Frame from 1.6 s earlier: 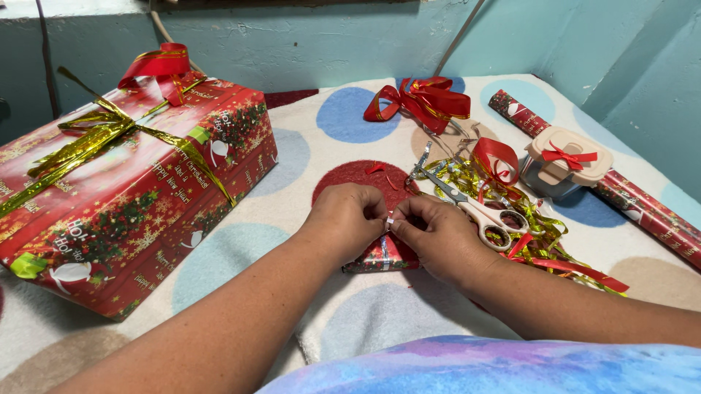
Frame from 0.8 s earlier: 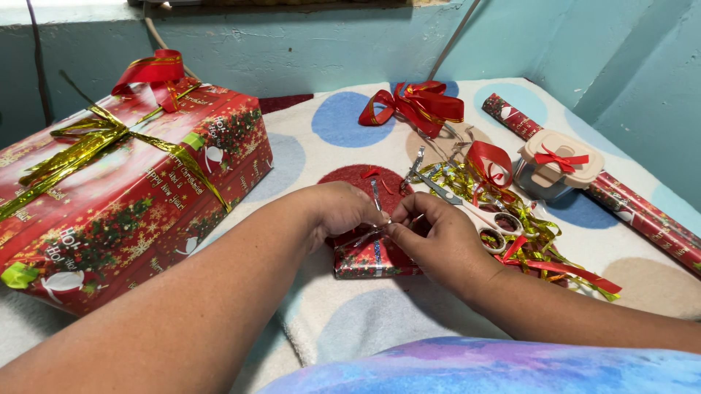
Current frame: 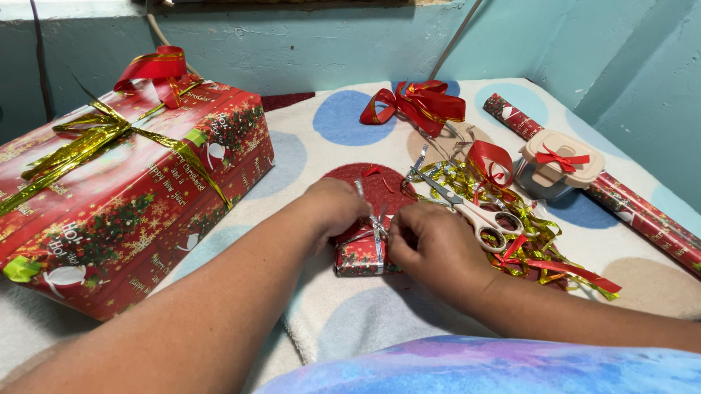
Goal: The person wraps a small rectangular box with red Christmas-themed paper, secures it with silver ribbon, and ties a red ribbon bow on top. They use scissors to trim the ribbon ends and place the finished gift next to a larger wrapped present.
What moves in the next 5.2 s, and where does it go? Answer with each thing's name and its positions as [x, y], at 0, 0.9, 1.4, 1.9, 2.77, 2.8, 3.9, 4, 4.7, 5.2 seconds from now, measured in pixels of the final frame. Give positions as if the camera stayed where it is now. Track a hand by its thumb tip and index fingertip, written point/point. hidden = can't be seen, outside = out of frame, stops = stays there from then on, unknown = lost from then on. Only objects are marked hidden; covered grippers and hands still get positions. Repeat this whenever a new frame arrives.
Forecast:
small red gift box with silver ribbon: [369, 247] [369, 247] [379, 244] [376, 241] [377, 239] [376, 239] [375, 242] [375, 241] [384, 256] [384, 194]
white-handled scissors: [464, 208] [464, 208] [464, 208] [465, 207] [468, 207] [472, 207] [438, 237] [438, 236] [480, 222] [489, 239]
tangle of gold and red ribbon scraps: [517, 234] [517, 234] [517, 234] [517, 234] [510, 253] [509, 253] [493, 275] [494, 274] [479, 265] [479, 265]
left hand: [372, 209]/[365, 217] [346, 200]/[334, 180] [363, 230]/[340, 222] [339, 222]/[328, 212] [352, 222]/[332, 204] [352, 217]/[335, 202] [371, 258]/[339, 212] [370, 258]/[339, 212] [370, 254]/[353, 241] [378, 214]/[378, 209]
right hand: [395, 237]/[402, 237] [424, 209]/[420, 196] [436, 211]/[427, 191] [489, 230]/[501, 218] [493, 227]/[493, 216] [497, 226]/[495, 218] [454, 282]/[461, 265] [458, 281]/[467, 264] [504, 262]/[506, 222] [414, 206]/[405, 199]

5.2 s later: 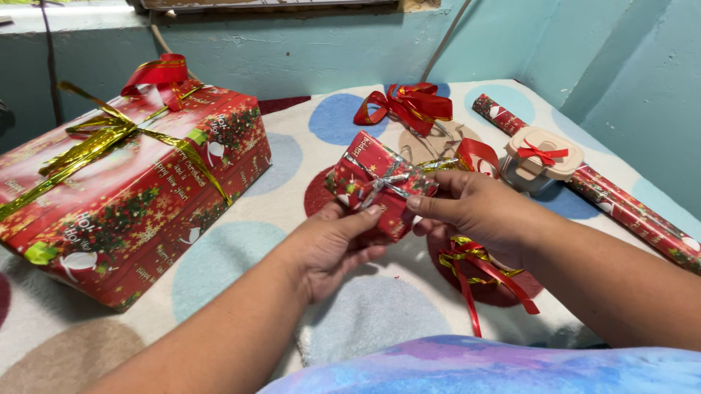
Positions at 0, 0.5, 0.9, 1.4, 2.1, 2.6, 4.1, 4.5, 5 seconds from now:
small red gift box with silver ribbon: [379, 187] [381, 188] [384, 178] [356, 221] [368, 213] [369, 212] [379, 178] [326, 191] [275, 188]
small red ribbon bow: [540, 153] [540, 153] [540, 153] [540, 153] [540, 153] [540, 153] [429, 110] [342, 140] [282, 147]
left hand: [375, 211]/[376, 207] [364, 167]/[357, 178] [361, 164]/[354, 159] [320, 197]/[339, 208] [343, 202]/[351, 209] [345, 200]/[353, 211] [374, 175]/[355, 163] [310, 173]/[303, 156] [260, 155]/[268, 137]
right hand: [410, 201]/[401, 195] [407, 202]/[406, 194] [429, 169]/[425, 182] [430, 210]/[420, 205] [522, 196]/[514, 193] [468, 252]/[473, 245] [442, 114]/[435, 118] [354, 131]/[347, 136] [310, 138]/[316, 137]

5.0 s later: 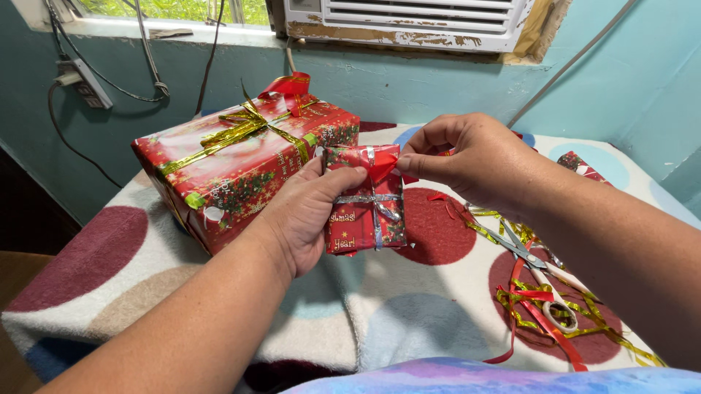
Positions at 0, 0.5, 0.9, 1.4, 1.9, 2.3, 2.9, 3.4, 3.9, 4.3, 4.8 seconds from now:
small red gift box with silver ribbon: [365, 199] [365, 207] [361, 208] [373, 204] [372, 196] [364, 198] [371, 200] [373, 200] [372, 204] [376, 209] [377, 213]
small red ribbon bow: [386, 165] [382, 169] [379, 172] [379, 165] [380, 166] [416, 129] [401, 151] [410, 135] [412, 146] [412, 146] [426, 145]
left hand: [360, 170]/[368, 157] [376, 162]/[360, 155] [358, 157]/[359, 158] [342, 146]/[355, 161] [350, 136]/[365, 151] [340, 140]/[348, 148] [346, 142]/[359, 157] [345, 145]/[354, 155] [348, 147]/[358, 159] [354, 152]/[369, 168] [358, 156]/[366, 172]
right hand: [403, 164]/[405, 165] [390, 174]/[402, 163] [401, 164]/[393, 165] [409, 139]/[402, 151] [393, 171]/[398, 160] [427, 126]/[418, 137] [419, 141]/[402, 149] [423, 132]/[410, 142] [425, 129]/[412, 145] [422, 137]/[412, 149] [426, 146]/[425, 144]

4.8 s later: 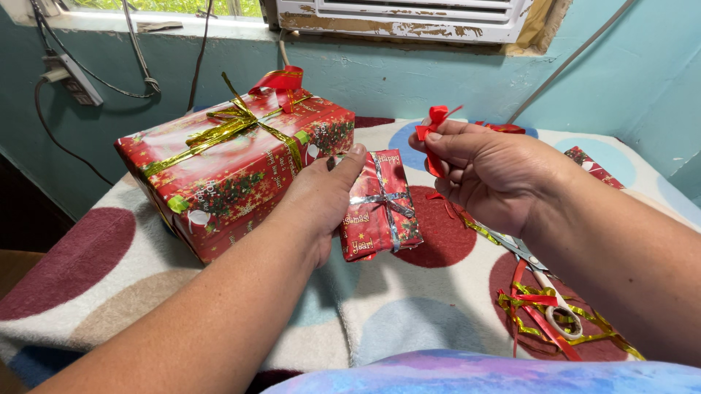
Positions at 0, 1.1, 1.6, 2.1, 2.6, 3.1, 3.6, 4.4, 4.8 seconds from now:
small red gift box with silver ribbon: [378, 205] [383, 185] [392, 179] [387, 176] [398, 164] [396, 158] [395, 156] [402, 163] [401, 168]
small red ribbon bow: [432, 134] [402, 166] [396, 170] [393, 169] [412, 150] [413, 158] [418, 140] [413, 158] [409, 157]
left hand: [358, 144]/[368, 161] [347, 127]/[357, 141] [351, 123]/[365, 139] [340, 124]/[340, 139] [343, 127]/[350, 139] [416, 126]/[386, 117] [409, 149]/[379, 130] [410, 148]/[378, 132] [421, 156]/[374, 136]
right hand: [431, 134]/[431, 131] [416, 149]/[420, 162] [409, 149]/[401, 164] [410, 155]/[400, 162] [430, 130]/[418, 139] [423, 132]/[410, 137] [419, 141]/[414, 138] [429, 138]/[416, 150] [429, 146]/[421, 152]

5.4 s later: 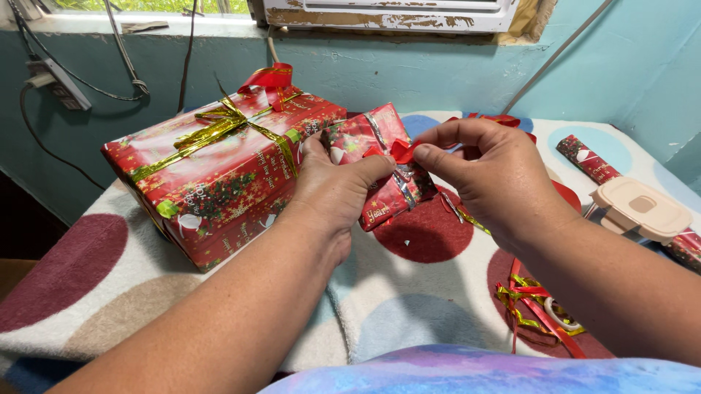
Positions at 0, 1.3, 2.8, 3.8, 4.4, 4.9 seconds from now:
small red gift box with silver ribbon: [380, 165] [379, 164] [378, 158] [401, 160] stops
small red ribbon bow: [400, 153] [403, 158] [403, 160] [415, 154] stops
left hand: [393, 159]/[348, 132] [393, 161]/[350, 134] [389, 154]/[356, 126] [387, 147]/[397, 159] [394, 167]/[395, 163] [401, 182]/[388, 156]
right hand: [421, 154]/[418, 146] [431, 157]/[430, 149] [437, 191]/[425, 184] [433, 171]/[429, 183] [448, 158]/[430, 176] [428, 172]/[424, 183]

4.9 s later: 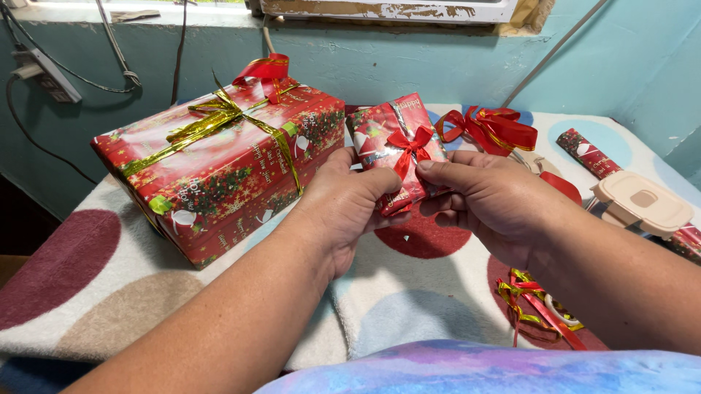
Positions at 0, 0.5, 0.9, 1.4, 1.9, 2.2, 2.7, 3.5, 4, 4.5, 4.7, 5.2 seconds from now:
small red gift box with silver ribbon: [398, 153] [391, 164] [391, 172] [399, 174] [399, 175] [401, 157] [401, 162] [400, 176] [401, 174] [395, 168] [391, 165] [398, 166]
small red ribbon bow: [411, 147] [405, 157] [403, 162] [404, 166] [408, 169] [408, 152] [408, 158] [408, 178] [409, 172] [411, 170] [405, 170] [410, 176]
left hand: [399, 175]/[385, 149] [404, 154]/[392, 146] [400, 164]/[390, 162] [358, 130]/[393, 159] [378, 156]/[384, 158] [378, 162]/[376, 153] [385, 159]/[371, 155] [390, 161]/[376, 159] [391, 160]/[377, 159] [387, 156]/[368, 155] [384, 154]/[365, 156] [391, 155]/[371, 155]
right hand: [427, 165]/[422, 176] [415, 181]/[414, 190] [415, 189]/[414, 197] [422, 187]/[420, 195] [425, 169]/[416, 145] [427, 160]/[437, 128] [434, 174]/[435, 156] [428, 165]/[433, 155] [424, 169]/[420, 140] [427, 168]/[425, 154] stops

